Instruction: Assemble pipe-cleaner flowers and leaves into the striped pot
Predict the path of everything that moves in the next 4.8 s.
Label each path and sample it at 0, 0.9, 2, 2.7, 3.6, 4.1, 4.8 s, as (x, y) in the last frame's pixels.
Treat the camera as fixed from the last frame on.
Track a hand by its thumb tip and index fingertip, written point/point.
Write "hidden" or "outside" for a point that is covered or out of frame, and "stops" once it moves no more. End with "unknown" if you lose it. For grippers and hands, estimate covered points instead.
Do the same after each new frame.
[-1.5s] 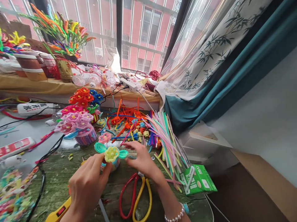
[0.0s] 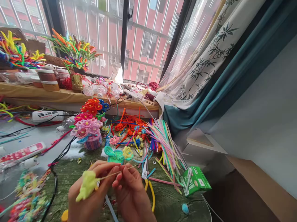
yellow pipe-cleaner flower: (88, 184) (94, 135) (113, 141) (117, 145) (112, 149) (113, 148) (114, 140)
left hand: (118, 171)/(117, 167) (105, 143)/(104, 145) (113, 151)/(117, 149) (116, 152)/(121, 149) (115, 156)/(116, 156) (115, 156)/(117, 157) (118, 154)/(118, 155)
right hand: (128, 168)/(124, 168) (120, 173)/(126, 156) (112, 176)/(117, 152) (113, 176)/(117, 152) (112, 175)/(116, 154) stops

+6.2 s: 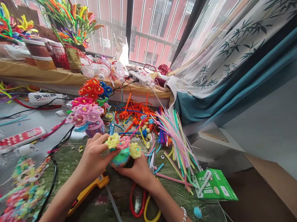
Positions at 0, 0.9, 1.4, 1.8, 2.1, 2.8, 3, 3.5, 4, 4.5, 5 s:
yellow pipe-cleaner flower: (113, 141) (116, 131) (115, 131) (121, 131) (121, 131) (119, 129) (121, 130) (120, 130) (125, 131) (123, 135) (123, 135)
pink pipe-cleaner flower: (124, 142) (124, 142) (124, 142) (124, 142) (124, 142) (124, 142) (124, 142) (124, 142) (124, 142) (121, 143) (113, 146)
left hand: (119, 147)/(119, 148) (122, 146)/(121, 150) (120, 148)/(119, 152) (119, 150)/(119, 153) (120, 150)/(119, 154) (119, 148)/(118, 152) (120, 149)/(119, 153) (121, 151)/(118, 153) (119, 151)/(120, 150) (118, 151)/(119, 148) (118, 152)/(118, 143)

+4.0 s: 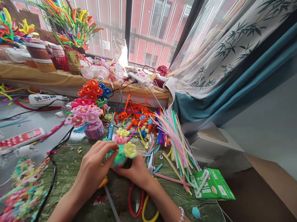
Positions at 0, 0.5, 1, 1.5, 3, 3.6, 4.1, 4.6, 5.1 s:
small striped pot with green top: (120, 160) (119, 160) (116, 160) (117, 162) (116, 165) (119, 167) (116, 167) (117, 167) (111, 167)
pink pipe-cleaner flower: (121, 140) (119, 144) (112, 146) (108, 154) (122, 146) (116, 150) (112, 150) (112, 148) (116, 146)
left hand: (117, 151)/(118, 151) (116, 152)/(117, 149) (116, 152)/(117, 143) (109, 152)/(112, 154) (114, 150)/(114, 149) (117, 152)/(118, 151) (116, 152)/(113, 160) (117, 150)/(116, 155) (119, 150)/(115, 148)
right hand: (112, 172)/(116, 150) (112, 172)/(116, 149) (112, 172)/(117, 147) (110, 172)/(114, 156) (108, 174)/(111, 156) (107, 175)/(112, 157) (107, 175)/(112, 157) (110, 175)/(113, 156) (140, 126)/(139, 126)

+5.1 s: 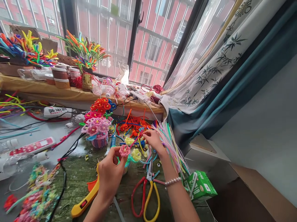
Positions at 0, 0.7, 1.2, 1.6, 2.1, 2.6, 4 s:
blue pipe-cleaner flower: hidden (154, 120) (116, 151) (89, 148) (113, 148) (115, 148) (118, 149)
left hand: (128, 153)/(124, 152) (115, 165)/(111, 161) (129, 177)/(126, 172) (117, 155)/(115, 157) (123, 153)/(124, 155) stops
right hand: (141, 136)/(140, 136) (151, 126)/(151, 128) (120, 163)/(118, 168) (128, 178)/(134, 180) (117, 176)/(120, 168) (117, 175)/(121, 167) (117, 175)/(121, 163)

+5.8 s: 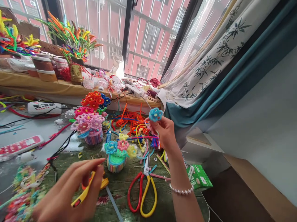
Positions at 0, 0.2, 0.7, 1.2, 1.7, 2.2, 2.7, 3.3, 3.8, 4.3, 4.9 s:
blue pipe-cleaner flower: (155, 115) (133, 161) (101, 162) (116, 154) (120, 154) (112, 161) (109, 157) (118, 150) (120, 152) (111, 155) (119, 157)
left hand: (101, 171)/(102, 162) (127, 182)/(125, 176) (112, 157)/(109, 158) (115, 155)/(112, 165) (117, 155)/(115, 168) (114, 157)/(117, 159) (115, 155)/(115, 161) (114, 155)/(116, 161) (115, 154)/(116, 161) (111, 155)/(111, 163) (113, 154)/(115, 163)
right hand: (149, 118)/(144, 123) (126, 166)/(121, 176) (128, 172)/(131, 170) (113, 173)/(118, 159) (113, 174)/(119, 163) stops

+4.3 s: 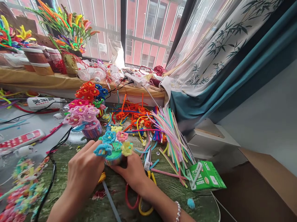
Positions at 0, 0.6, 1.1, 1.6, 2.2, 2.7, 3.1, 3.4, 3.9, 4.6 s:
blue pipe-cleaner flower: (103, 150) (113, 153) (118, 147) (119, 150) (118, 131) (123, 136) (123, 139) (118, 148) (118, 148) (116, 141)
left hand: (103, 150)/(104, 158) (105, 150)/(108, 159) (111, 148)/(111, 156) (112, 149)/(112, 157) (113, 143)/(111, 150) (116, 145)/(112, 150) (115, 145)/(112, 152) (109, 149)/(111, 155) (111, 149)/(110, 153) (115, 146)/(115, 141)
right hand: (110, 167)/(116, 156) (110, 167)/(116, 157) (110, 167)/(115, 161) (110, 167)/(115, 164) (110, 168)/(118, 160) (110, 168)/(116, 160) (110, 168)/(115, 158) (110, 167)/(114, 155) (110, 168)/(115, 154) (125, 148)/(124, 149)

